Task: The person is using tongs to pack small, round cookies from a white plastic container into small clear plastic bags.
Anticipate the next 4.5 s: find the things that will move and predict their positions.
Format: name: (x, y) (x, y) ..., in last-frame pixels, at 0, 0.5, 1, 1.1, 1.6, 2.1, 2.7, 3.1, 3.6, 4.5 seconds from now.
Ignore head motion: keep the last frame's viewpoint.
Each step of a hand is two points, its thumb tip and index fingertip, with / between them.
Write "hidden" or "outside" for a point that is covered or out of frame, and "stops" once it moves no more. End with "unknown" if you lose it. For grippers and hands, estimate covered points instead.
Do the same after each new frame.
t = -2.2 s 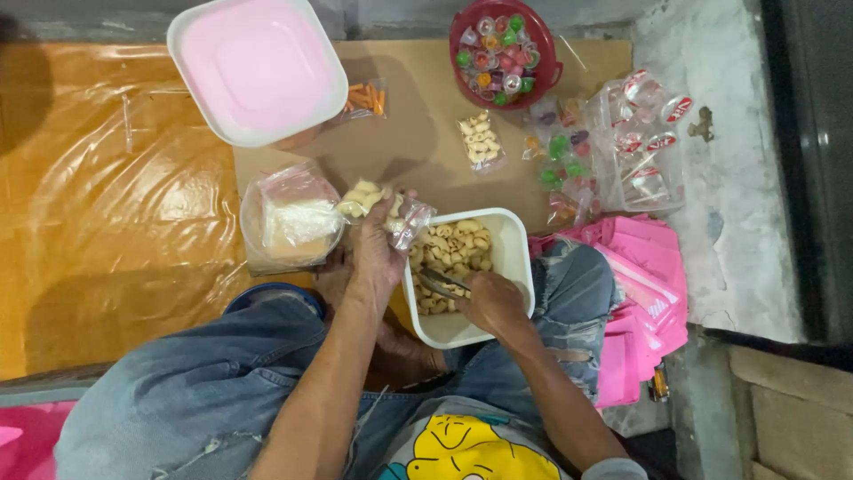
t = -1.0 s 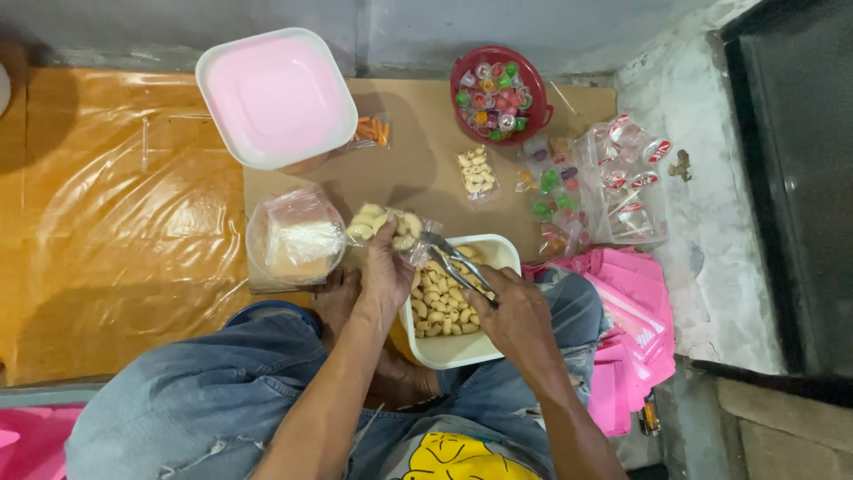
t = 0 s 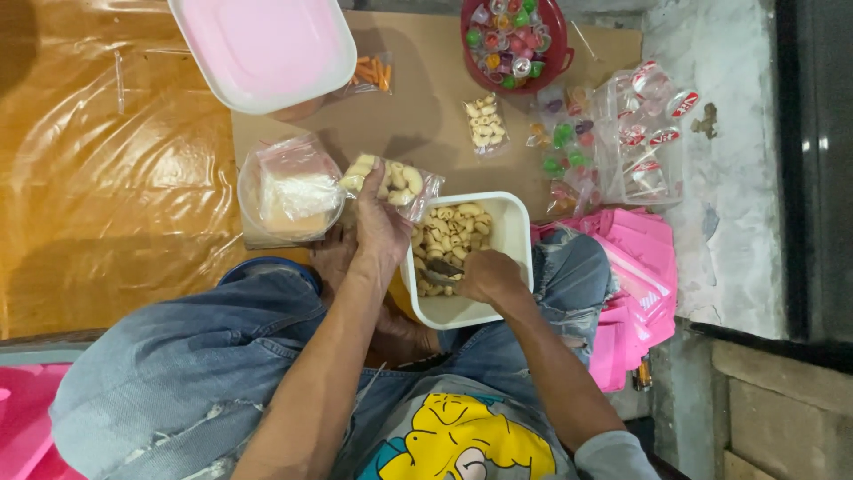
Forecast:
metal tongs: (445, 271) (446, 271) (504, 245) (499, 242) (496, 241) (514, 234) (483, 295) stops
small clear plastic bag of cookies: (391, 183) (392, 183) (412, 192) (417, 197) (406, 188) (396, 180) (413, 183) (452, 194) (481, 259) (489, 251)
left hand: (380, 163)/(394, 166) (379, 163)/(391, 167) (401, 165)/(422, 176) (416, 166)/(435, 178) (400, 164)/(414, 171) (398, 165)/(405, 163) (369, 164)/(413, 155) (367, 159)/(422, 150) (505, 236)/(504, 224) (503, 218)/(495, 217)
right hand: (459, 284)/(473, 285) (464, 287)/(474, 285) (532, 269)/(534, 236) (527, 265)/(529, 234) (531, 264)/(535, 231) (517, 262)/(539, 234) (443, 217)/(452, 215) (492, 208)/(496, 214) (522, 225)/(528, 209) (523, 226)/(541, 212)

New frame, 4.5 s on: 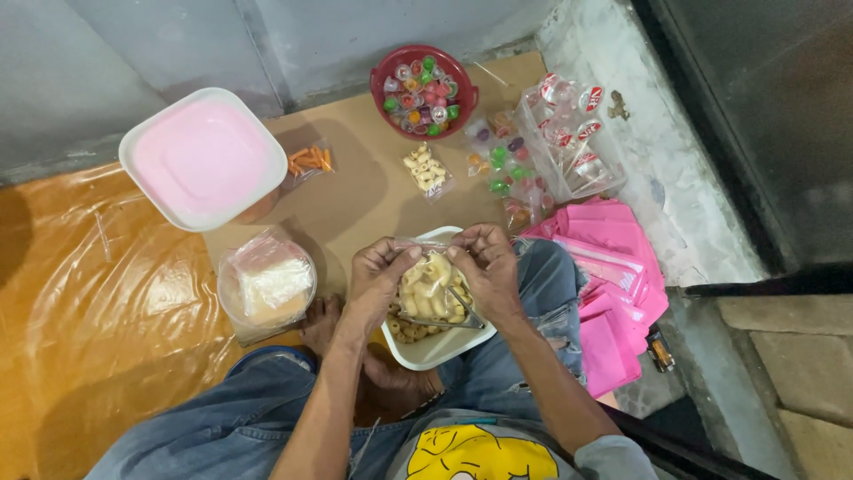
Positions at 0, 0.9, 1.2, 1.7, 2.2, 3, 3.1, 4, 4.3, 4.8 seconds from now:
small clear plastic bag of cookies: (426, 280) (427, 286) (426, 289) (427, 289) (425, 286) (422, 305) (418, 300) (432, 306) (429, 304) (431, 297)
left hand: (425, 248)/(420, 249) (431, 262)/(420, 240) (427, 265)/(415, 243) (441, 267)/(425, 241) (422, 260)/(405, 237) (430, 268)/(421, 262) (419, 262)/(410, 256) (440, 273)/(430, 254) (424, 273)/(418, 254) (424, 260)/(412, 255)
right hand: (451, 248)/(464, 232) (443, 258)/(456, 247) (438, 261)/(452, 250) (446, 259)/(460, 251) (464, 258)/(480, 254) (440, 271)/(442, 277) (443, 270)/(443, 275) (443, 265)/(442, 271) (453, 259)/(450, 269) (467, 246)/(471, 268)

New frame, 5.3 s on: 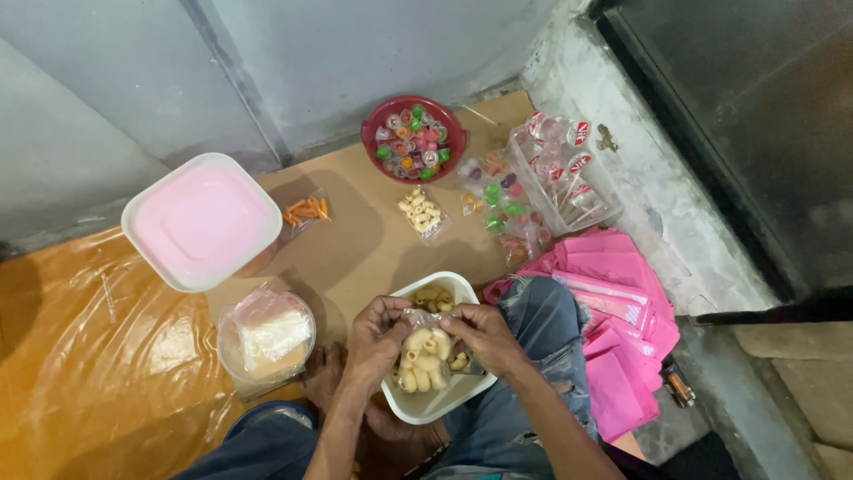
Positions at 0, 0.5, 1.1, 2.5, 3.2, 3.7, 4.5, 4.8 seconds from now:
metal tongs: (462, 367) (462, 367) (418, 351) (414, 353) (448, 340) (381, 304) (377, 330) (405, 329)
small clear plastic bag of cookies: (424, 353) (427, 352) (446, 203) stops
small clear plastic bag: hidden hidden hidden hidden (285, 289) (393, 332) (357, 297) (362, 296)
left hand: (414, 319)/(410, 305) (397, 314)/(387, 298) (309, 298)/(301, 303) (247, 328)/(248, 315) (309, 309)/(292, 256) (402, 365)/(383, 342) (360, 308)/(357, 299) (376, 314)/(375, 300)
right hand: (442, 317)/(443, 330) (447, 311)/(448, 323) (431, 354)/(434, 328) (443, 375)/(441, 321) (464, 360)/(461, 332) (414, 318)/(408, 293) (433, 360)/(421, 331) (442, 359)/(437, 333)

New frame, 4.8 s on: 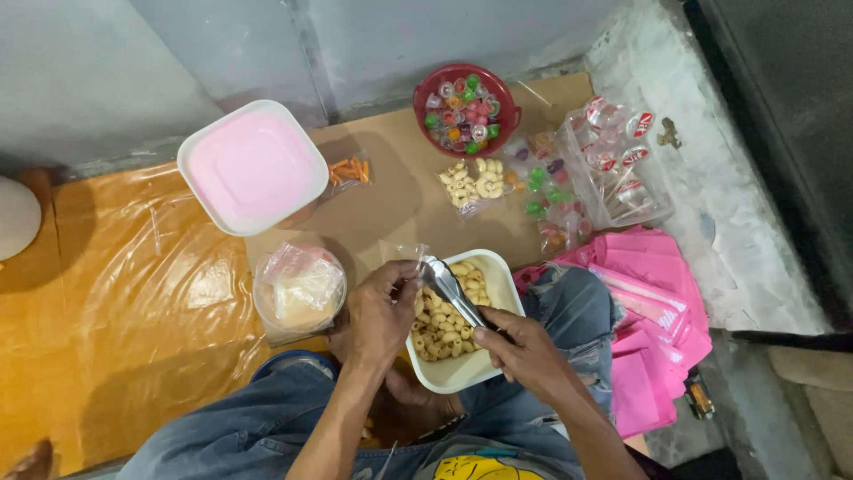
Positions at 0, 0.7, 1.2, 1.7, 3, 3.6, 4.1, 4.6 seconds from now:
metal tongs: (457, 296) (455, 303) (475, 285) (425, 320) (477, 312) (464, 318) (432, 325) (457, 331)
small clear plastic bag: (405, 260) (411, 258) (450, 256) (396, 301) (360, 288) (359, 287) (375, 282) (366, 282)
left hand: (416, 279)/(417, 265) (417, 281)/(429, 262) (478, 316)/(487, 303) (394, 269)/(407, 266) (319, 251)/(342, 265) (319, 250)/(342, 266) (355, 252)/(379, 259) (348, 251)/(367, 259)
right hand: (476, 332)/(471, 306) (470, 336)/(467, 314) (478, 308)/(469, 282) (447, 355)/(438, 325) (489, 328)/(491, 314) (473, 332)/(478, 324) (452, 342)/(443, 324) (470, 356)/(472, 329)

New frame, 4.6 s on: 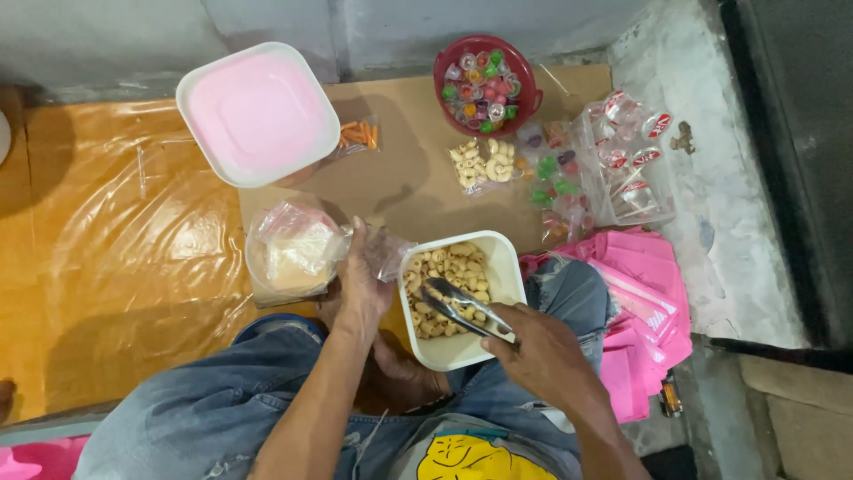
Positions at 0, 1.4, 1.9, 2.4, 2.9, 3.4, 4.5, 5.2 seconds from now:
metal tongs: (467, 309) (462, 306) (443, 274) (440, 254) (428, 267) (439, 275) (451, 281) (416, 275)
small clear plastic bag: (375, 249) (370, 246) (377, 234) (409, 234) (413, 254) (420, 257) (376, 242) (396, 255)
left hand: (360, 215)/(377, 226) (354, 210)/(364, 222) (408, 225)/(413, 225) (350, 239)/(409, 231) (385, 222)/(386, 219) (388, 224)/(393, 222) (329, 214)/(352, 220) (356, 213)/(383, 211)
right hand: (479, 336)/(482, 309) (494, 322)/(487, 306) (461, 302)/(461, 265) (454, 285)/(460, 245) (444, 305)/(456, 259) (455, 307)/(457, 273) (465, 302)/(468, 286) (433, 310)/(441, 271)

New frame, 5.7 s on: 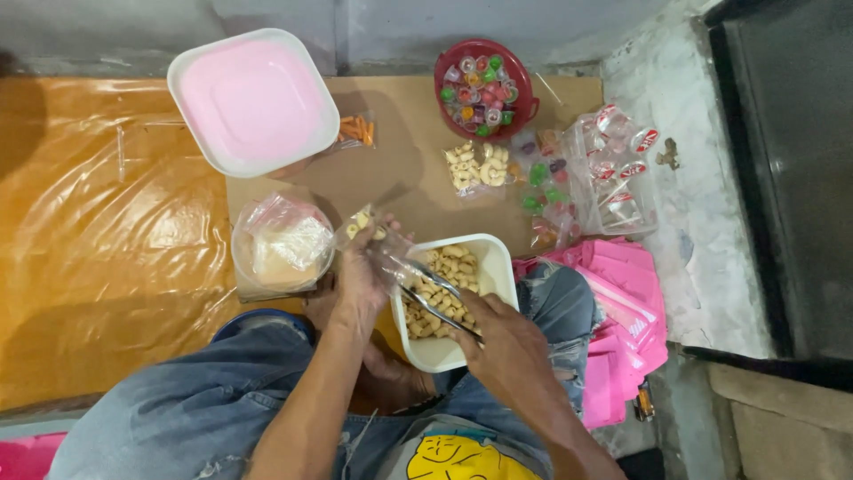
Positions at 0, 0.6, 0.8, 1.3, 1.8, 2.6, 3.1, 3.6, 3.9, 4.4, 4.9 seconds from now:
metal tongs: (440, 300) (467, 264) (469, 264) (439, 289) (420, 277) (463, 291) (430, 298) (421, 299) (443, 301) (440, 276) (456, 288)
left hand: (372, 217)/(380, 210) (355, 215)/(371, 218) (345, 212)/(367, 219) (340, 216)/(376, 212) (360, 211)/(394, 208) (352, 209)/(376, 202) (357, 207)/(380, 204) (355, 207)/(378, 205) (350, 211)/(371, 209) (370, 218)/(388, 218) (364, 215)/(368, 218)
right hand: (452, 330)/(457, 290) (487, 282)/(494, 274) (490, 287)/(495, 280) (455, 321)/(462, 285) (435, 309)/(440, 273) (476, 316)/(480, 288) (433, 317)/(450, 324) (436, 318)/(438, 326) (455, 321)/(460, 315) (460, 312)/(461, 272) (475, 318)/(479, 282)

